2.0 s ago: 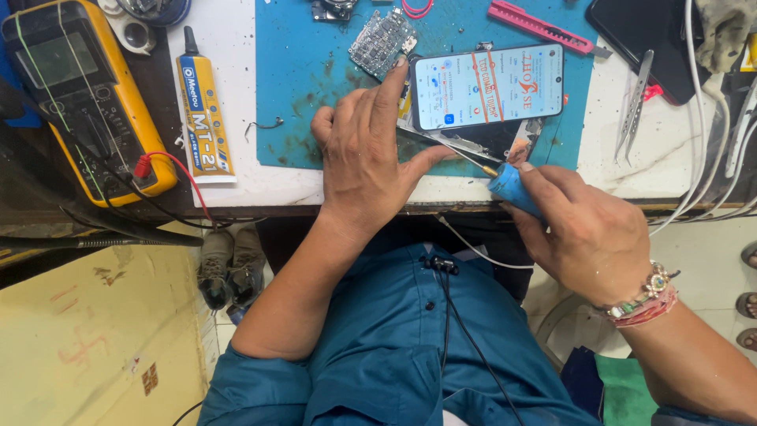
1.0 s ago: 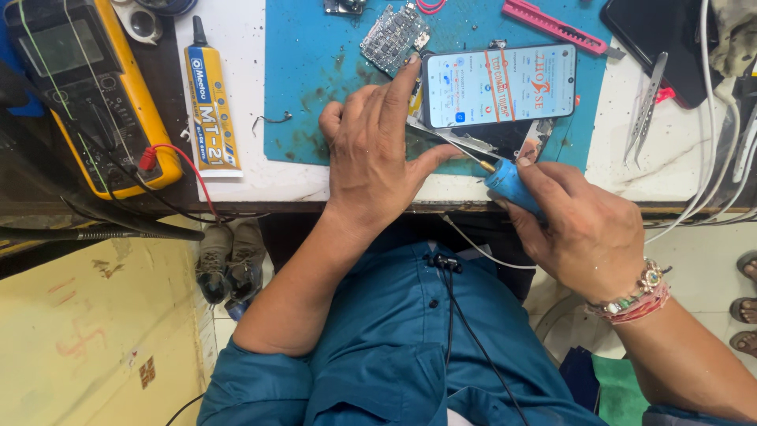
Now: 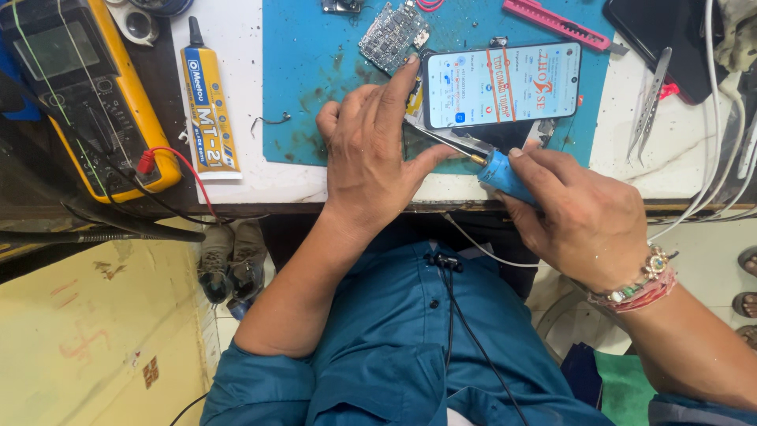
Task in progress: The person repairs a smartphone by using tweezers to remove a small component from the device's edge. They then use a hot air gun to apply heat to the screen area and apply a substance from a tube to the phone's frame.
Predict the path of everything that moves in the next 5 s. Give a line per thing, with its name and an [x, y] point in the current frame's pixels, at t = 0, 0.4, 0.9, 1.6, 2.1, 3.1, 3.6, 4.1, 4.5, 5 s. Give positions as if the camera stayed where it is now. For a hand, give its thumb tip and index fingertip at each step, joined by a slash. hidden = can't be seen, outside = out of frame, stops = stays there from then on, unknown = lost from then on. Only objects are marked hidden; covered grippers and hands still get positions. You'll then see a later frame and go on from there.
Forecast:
blue-handled rotary tool with metal rod: [502, 174] [501, 174] [499, 175] [500, 174] [503, 184] [642, 203] [602, 221] [581, 226] [512, 205] [495, 199]
left hand: [456, 157]/[410, 61] [456, 157]/[410, 62] [455, 158]/[410, 63] [456, 158]/[408, 62] [443, 172]/[415, 101] [340, 134]/[322, 138] outside outside [395, 141]/[388, 116] [398, 154]/[398, 120]
right hand: [510, 199]/[515, 151] [508, 198]/[516, 155] [504, 200]/[515, 154] [504, 198]/[515, 153] [501, 210]/[515, 163] [614, 227]/[631, 191] [577, 237]/[607, 197] [556, 240]/[582, 200] [494, 220]/[525, 182] [482, 213]/[505, 176]

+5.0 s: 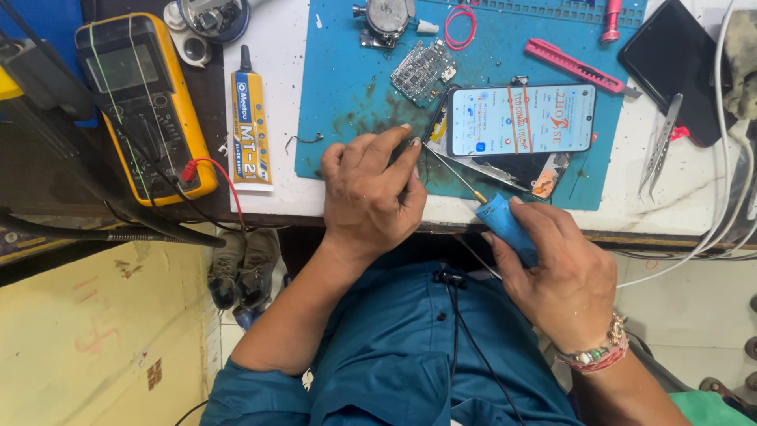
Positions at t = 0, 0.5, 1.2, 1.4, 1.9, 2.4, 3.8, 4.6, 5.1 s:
blue-handled rotary tool with metal rod: [504, 225] [674, 169] [594, 180] stops
curved metal tweezers: [661, 147] [669, 149] [684, 152] [528, 173] [504, 119] [498, 118] [462, 166] [474, 173] [465, 164]
left hand: [413, 176]/[414, 144] [414, 174]/[416, 142] [420, 171]/[416, 140] [429, 173]/[418, 133] [442, 165]/[426, 114] [439, 163]/[424, 117] stops
right hand: [490, 237]/[515, 203] [643, 194]/[690, 173] [650, 160]/[658, 155] [519, 176]/[533, 160] [486, 115]/[496, 104] [476, 111]/[486, 101] [457, 166]/[458, 161] [460, 167]/[463, 161] [456, 160]/[461, 150]

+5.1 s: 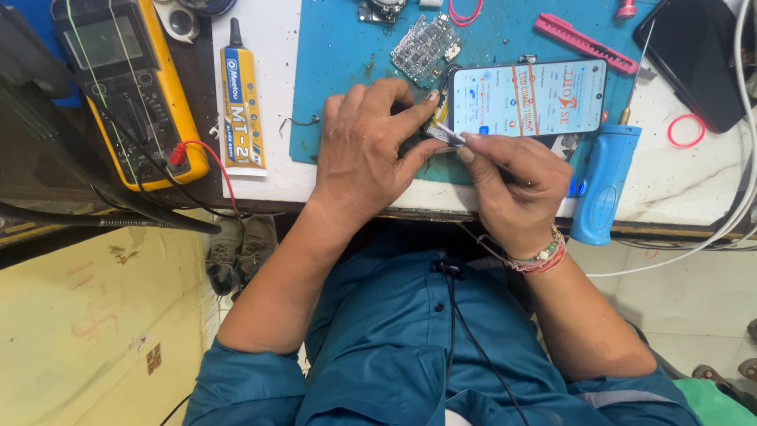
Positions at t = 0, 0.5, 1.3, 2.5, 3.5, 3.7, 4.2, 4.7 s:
blue-handled rotary tool with metal rod: [608, 169] [608, 169] [608, 169] [608, 169] [712, 139] [720, 136] stops
curved metal tweezers: [475, 151] [476, 154] [478, 153] [676, 211] [741, 196] [575, 234] [565, 270] [661, 204]
left hand: [444, 147]/[434, 97] [443, 147]/[432, 95] [445, 148]/[435, 98] [444, 149]/[436, 99] [446, 153]/[429, 123] [464, 224]/[467, 182] [449, 281]/[439, 275] [447, 177]/[434, 144]
right hand: [466, 147]/[473, 136] [465, 151]/[472, 144] [471, 151]/[472, 142] [646, 191]/[661, 175] [695, 176]/[755, 148] [574, 238]/[563, 227] [614, 272]/[576, 270] [637, 179]/[634, 173]

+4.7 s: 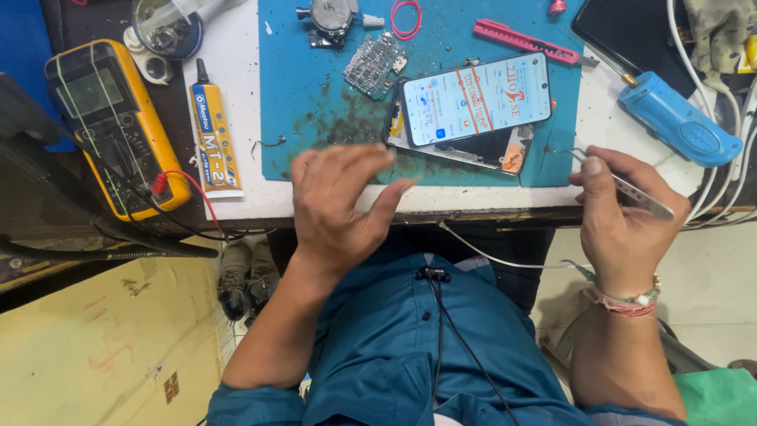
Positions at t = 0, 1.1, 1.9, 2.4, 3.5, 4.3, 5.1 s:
blue-handled rotary tool with metal rod: [667, 111] [667, 111] [667, 111] [667, 111] [667, 111] [667, 111] [648, 107]
curved metal tweezers: [621, 183] [589, 144] [588, 137] [586, 133] [524, 210] [525, 205] [593, 90]
lit smartphone display panel: [475, 99] [478, 118] [490, 122] [490, 125] [488, 113] [449, 175] [445, 177]
opened smartphone body frame: [465, 143] [478, 157] [492, 157] [493, 155] [478, 140] stops
left hand: [406, 183]/[389, 155] [451, 180]/[413, 110] [455, 166]/[432, 103] [447, 166]/[431, 121] [420, 137]/[412, 114] [425, 204]/[398, 138] [391, 180]/[373, 143]
right hand: [593, 163]/[593, 158] [550, 133]/[573, 105] [548, 131]/[565, 108] [553, 129]/[561, 105] [508, 191]/[520, 170] [498, 222]/[501, 219] [642, 149]/[678, 114]

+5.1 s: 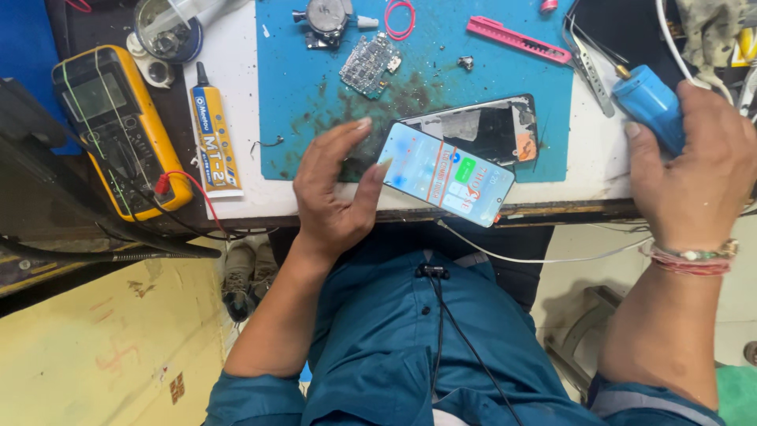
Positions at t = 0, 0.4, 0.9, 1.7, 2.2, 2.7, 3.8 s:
blue-handled rotary tool with metal rod: [653, 104] [701, 110] [665, 142] [665, 142] [638, 143] [674, 142] [548, 155]
left hand: [392, 177]/[374, 140] [368, 424]/[420, 415] [377, 348]/[419, 330] [289, 244]/[281, 225] [276, 223]/[266, 206] [368, 279]/[358, 247] [423, 258]/[405, 209]
right hand: [647, 147]/[684, 112] [687, 147]/[716, 120] [586, 205]/[604, 170] [490, 309]/[486, 288] [623, 150]/[666, 124] [661, 156]/[694, 130] [543, 184]/[562, 147]

